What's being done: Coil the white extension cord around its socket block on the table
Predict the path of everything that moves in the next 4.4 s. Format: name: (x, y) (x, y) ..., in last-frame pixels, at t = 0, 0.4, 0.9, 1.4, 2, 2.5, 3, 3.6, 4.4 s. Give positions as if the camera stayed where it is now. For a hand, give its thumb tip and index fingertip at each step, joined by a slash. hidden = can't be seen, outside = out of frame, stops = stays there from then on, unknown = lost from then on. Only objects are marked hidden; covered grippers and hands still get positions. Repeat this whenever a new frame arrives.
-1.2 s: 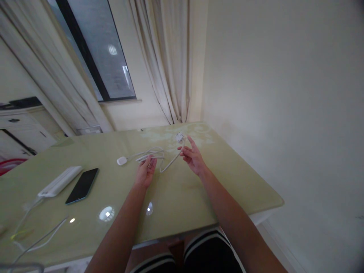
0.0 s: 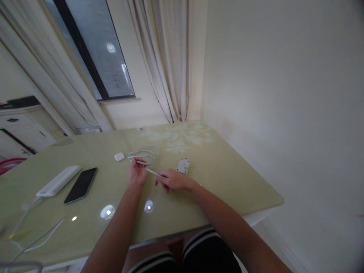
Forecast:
white extension cord with socket block: (183, 166) (188, 167) (196, 171) (189, 164) (177, 162) (166, 183) (166, 174) (178, 164) (174, 168)
left hand: (136, 156)/(137, 158) (146, 154)/(146, 155) (164, 162)/(161, 160) (139, 153)/(139, 155) (146, 154)/(147, 154) (163, 160)/(163, 157) (163, 158)/(162, 156) (173, 163)/(171, 153) (166, 162)/(170, 159)
right hand: (155, 179)/(156, 186) (159, 167)/(157, 172) (162, 160)/(171, 156) (165, 176)/(165, 156) (167, 164)/(174, 166) (162, 166)/(159, 174) (166, 156)/(162, 155) (186, 147)/(180, 145) (180, 151)/(177, 147)

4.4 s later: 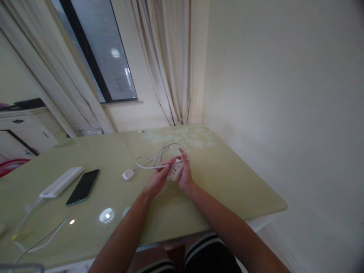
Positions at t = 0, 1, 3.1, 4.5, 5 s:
white extension cord with socket block: (176, 171) (172, 158) (197, 156) (196, 157) (190, 161)
left hand: (168, 165)/(172, 162) (165, 162)/(164, 159) (166, 170)/(170, 169) (160, 164)/(161, 159) (178, 177)/(179, 177)
right hand: (182, 154)/(179, 149) (180, 152)/(186, 164) unknown

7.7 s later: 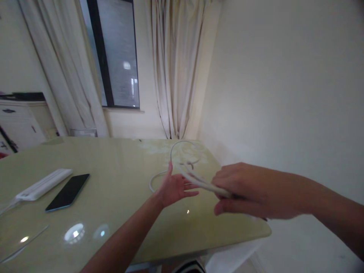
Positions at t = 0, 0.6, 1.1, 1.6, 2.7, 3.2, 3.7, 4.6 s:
white extension cord with socket block: (208, 187) (193, 215) (194, 189) (207, 189) (274, 173) (246, 187) (188, 177) (168, 200)
left hand: (174, 161)/(194, 176) (152, 148)/(152, 148) (131, 157)/(132, 157) (121, 168)/(122, 166) (142, 168)/(136, 176) (112, 157)/(110, 158) (130, 168)/(131, 171) (157, 185)/(164, 177)
right hand: (226, 197)/(231, 194) (238, 239)/(238, 243) (251, 206)/(252, 210) unknown

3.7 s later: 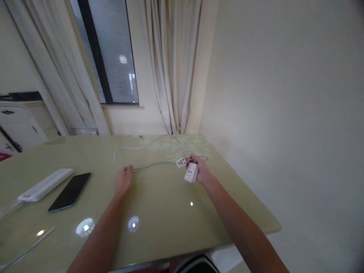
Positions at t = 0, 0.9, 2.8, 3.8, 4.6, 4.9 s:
white extension cord with socket block: (191, 173) (172, 197) (174, 177) (173, 173) (160, 181) (153, 186)
left hand: (131, 166)/(132, 168) (159, 182)/(166, 174) (166, 183)/(170, 176) (161, 173)/(161, 165) (147, 167)/(142, 154) (139, 165)/(140, 158)

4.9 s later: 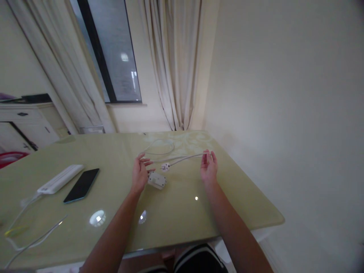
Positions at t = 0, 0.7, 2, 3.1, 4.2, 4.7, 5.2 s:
white extension cord with socket block: (157, 180) (147, 180) (152, 180) (152, 184) (154, 181) (156, 177) (198, 145)
left hand: (143, 160)/(145, 154) (176, 158)/(177, 165) (168, 137)/(166, 142) (167, 129)/(167, 135) (168, 137)/(167, 144) (167, 129)/(168, 138) (101, 126)/(106, 127)
right hand: (207, 154)/(212, 153) (186, 133)/(189, 135) (170, 139)/(176, 141) (179, 146)/(179, 149) (163, 163)/(167, 163) (174, 133)/(180, 136) (197, 127)/(201, 134)

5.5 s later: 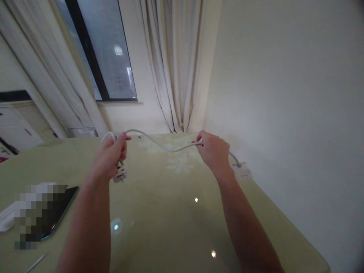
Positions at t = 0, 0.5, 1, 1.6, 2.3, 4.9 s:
white extension cord with socket block: (242, 171) (192, 176) (194, 172) (199, 187) (215, 167) hidden
left hand: (127, 132)/(129, 139) (174, 149)/(169, 162) (149, 136)/(152, 147) (163, 146)/(166, 154) (161, 160)/(164, 166) (160, 170)/(154, 180)
right hand: (195, 141)/(199, 142) (172, 158)/(178, 154) (176, 149)/(179, 139) (178, 153)/(179, 155) (209, 147)/(210, 150) unknown

